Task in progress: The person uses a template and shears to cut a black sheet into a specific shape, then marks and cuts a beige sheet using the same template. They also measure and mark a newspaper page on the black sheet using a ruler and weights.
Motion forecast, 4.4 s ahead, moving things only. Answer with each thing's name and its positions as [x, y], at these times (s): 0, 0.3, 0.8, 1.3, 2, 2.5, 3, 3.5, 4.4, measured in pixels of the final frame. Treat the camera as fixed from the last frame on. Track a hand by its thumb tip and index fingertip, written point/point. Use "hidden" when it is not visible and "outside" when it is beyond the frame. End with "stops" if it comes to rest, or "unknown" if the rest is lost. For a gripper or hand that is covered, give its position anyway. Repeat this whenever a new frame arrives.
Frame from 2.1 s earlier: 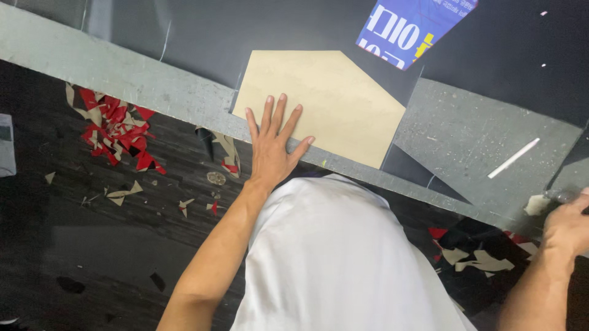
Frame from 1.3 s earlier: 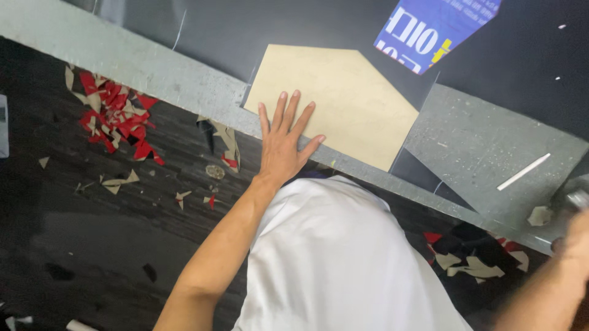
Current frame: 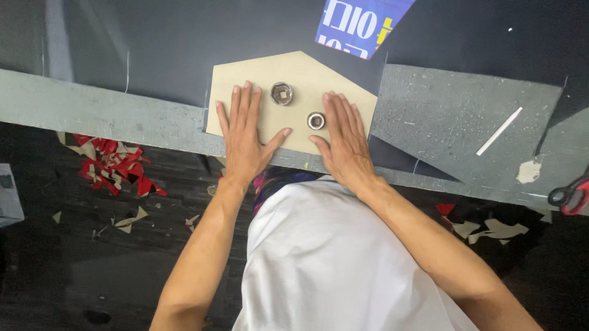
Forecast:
large metal socket: [282, 94] [282, 94] [282, 94] [282, 94] [282, 94] [282, 94] [282, 94] [282, 94] [426, 123]
small metal socket: [316, 121] [316, 121] [316, 121] [316, 121] [451, 99] [456, 90] stops
left hand: [289, 132]/[257, 90] [292, 130]/[261, 87] [293, 129]/[261, 87] [295, 123]/[264, 78] [300, 114]/[276, 75] [300, 113]/[274, 74] [301, 113]/[275, 73] [298, 107]/[270, 69] [298, 140]/[274, 107]
right hand: [311, 139]/[325, 93] [318, 134]/[334, 93] [320, 131]/[339, 88] [390, 120]/[395, 99] [400, 122]/[470, 89] [357, 141]/[448, 106] [359, 140]/[448, 104] [364, 136]/[453, 102] [419, 126]/[423, 107]

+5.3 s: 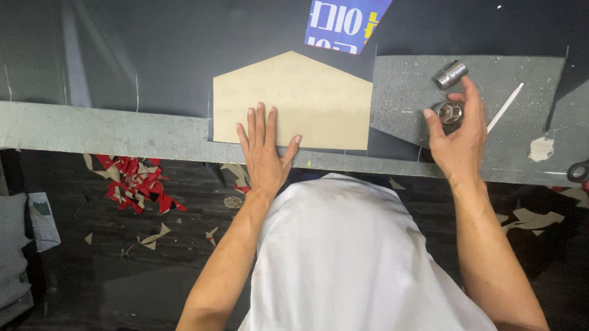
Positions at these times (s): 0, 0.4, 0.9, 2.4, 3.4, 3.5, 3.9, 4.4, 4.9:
large metal socket: [448, 113] [448, 113] [454, 112] hidden [273, 103] stops
red and black shears: [579, 172] [579, 172] [579, 172] [579, 172] outside outside [493, 176] [375, 217] [366, 200]
blue printed paper template: [344, 22] [344, 22] [344, 22] [344, 22] outside outside outside outside hidden
left hand: [299, 138]/[272, 108] [299, 139]/[272, 109] [299, 138]/[272, 108] [259, 135]/[241, 95] [405, 35]/outside [397, 5]/outside [378, 65]/[369, 48] [360, 132]/[366, 83] [358, 133]/[366, 83]
right hand: [427, 117]/[464, 79] [426, 115]/[467, 77] [442, 111]/[483, 76] [246, 93]/[247, 69] [574, 184]/outside [583, 178]/outside [474, 215]/[482, 208] [373, 255]/[371, 235] [345, 228]/[357, 211]

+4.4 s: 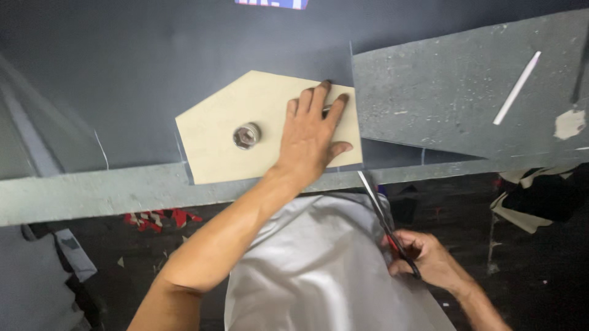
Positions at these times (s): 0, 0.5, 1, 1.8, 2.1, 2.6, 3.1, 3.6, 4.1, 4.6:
red and black shears: [386, 225] [372, 211] [371, 211] [369, 200] [369, 199] [410, 203] [433, 194] [429, 154] [422, 151] [416, 158]
triangular black offcut: [405, 154] [405, 154] [405, 154] [405, 154] [405, 154] [446, 165] [440, 169] stops
thin black sheet strip: hidden hidden hidden hidden hidden hidden [321, 171] [343, 169] stops
left hand: [350, 149]/[345, 94] [348, 148]/[345, 93] [349, 146]/[344, 92] [348, 145]/[344, 92] [349, 144]/[343, 92] [350, 143]/[342, 85] [330, 183]/[334, 172] [357, 170]/[372, 169] stops
right hand: [390, 268]/[385, 245] [355, 246]/[364, 222] [352, 245]/[364, 223] [349, 236]/[361, 219] [349, 237]/[360, 219] [375, 235]/[386, 223] [450, 237]/[445, 212] [469, 192]/[452, 165] [468, 185]/[452, 161] [455, 194]/[441, 169]

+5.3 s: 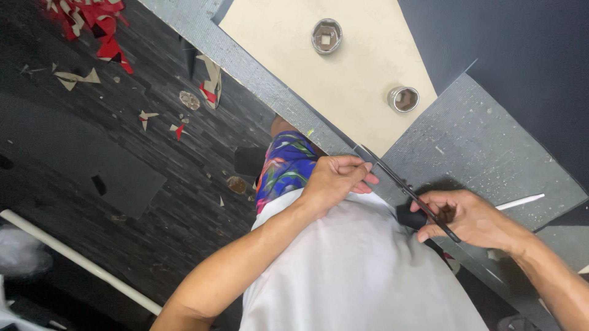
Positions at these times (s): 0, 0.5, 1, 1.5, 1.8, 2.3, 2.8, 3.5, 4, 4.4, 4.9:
red and black shears: [409, 191] [393, 179] [382, 168] [365, 156] [364, 153] [344, 135] [326, 120] [300, 102] [282, 91] [272, 83] [260, 92]
thin black sheet strip: [353, 148] [353, 149] [355, 154] [344, 149] [342, 149] [331, 140] [323, 136] [312, 128] [307, 123] [306, 118] [250, 74]
left hand: [368, 166]/[373, 168] [367, 168]/[371, 171] [364, 172]/[369, 175] [357, 177]/[361, 181] [357, 180]/[359, 183] [349, 183]/[353, 187] [343, 186]/[347, 188] [341, 189]/[342, 191] [339, 187]/[339, 192] [341, 186]/[340, 190] [206, 129]/[208, 130]
right hand: [414, 238]/[416, 215] [403, 227]/[405, 206] [390, 216]/[394, 197] [375, 203]/[377, 184] [366, 198]/[370, 179] [349, 180]/[352, 162] [330, 166]/[335, 149] [303, 146]/[310, 132] [285, 137]/[294, 123] [272, 127]/[283, 113] [255, 139]/[268, 130]

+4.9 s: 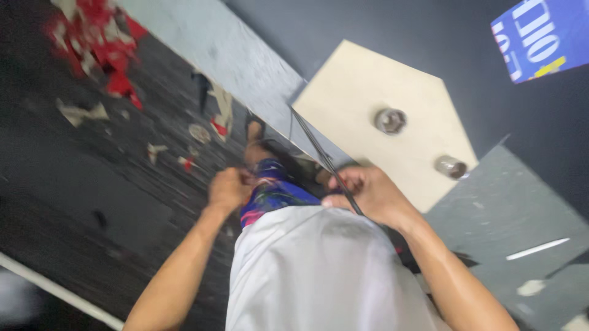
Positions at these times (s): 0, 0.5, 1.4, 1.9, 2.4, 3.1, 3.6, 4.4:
red and black shears: [327, 161] [284, 163] [263, 151] [264, 150] [276, 135] [294, 107] [300, 97] [300, 96]
thin black sheet strip: [291, 129] [284, 104] [289, 99] [290, 98] [290, 99] [294, 89] stops
left hand: [251, 180]/[251, 180] [238, 99]/[240, 98] [288, 101]/[286, 110] stops
right hand: [326, 204]/[334, 193] [253, 199]/[260, 188] [220, 167]/[235, 165] [219, 165]/[235, 162] [231, 150]/[247, 149] [252, 120]/[262, 119] [260, 111]/[269, 113] [259, 112]/[268, 116]

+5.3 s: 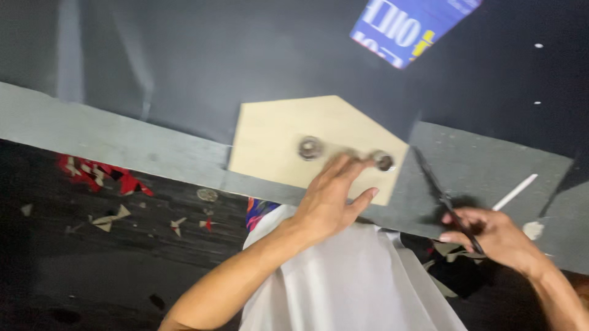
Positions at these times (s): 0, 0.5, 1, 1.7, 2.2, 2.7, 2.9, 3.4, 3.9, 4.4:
red and black shears: [445, 200] [447, 173] [446, 172] [425, 155] [421, 152] [410, 144] [407, 141] [397, 135] [394, 132] [404, 127]
left hand: [371, 193]/[369, 165] [394, 178]/[393, 150] [392, 177]/[384, 157] [392, 177]/[384, 159] [391, 178]/[384, 157] [347, 148]/[332, 110] [346, 151]/[336, 105] [347, 152]/[331, 103] stops
right hand: [443, 237]/[447, 225] [461, 214]/[457, 197] [460, 212]/[456, 193] [443, 199]/[438, 179] [431, 191]/[429, 172] [419, 182]/[418, 165] [415, 179]/[415, 161] [405, 171]/[406, 155] [405, 170]/[406, 157] [421, 159]/[415, 143]

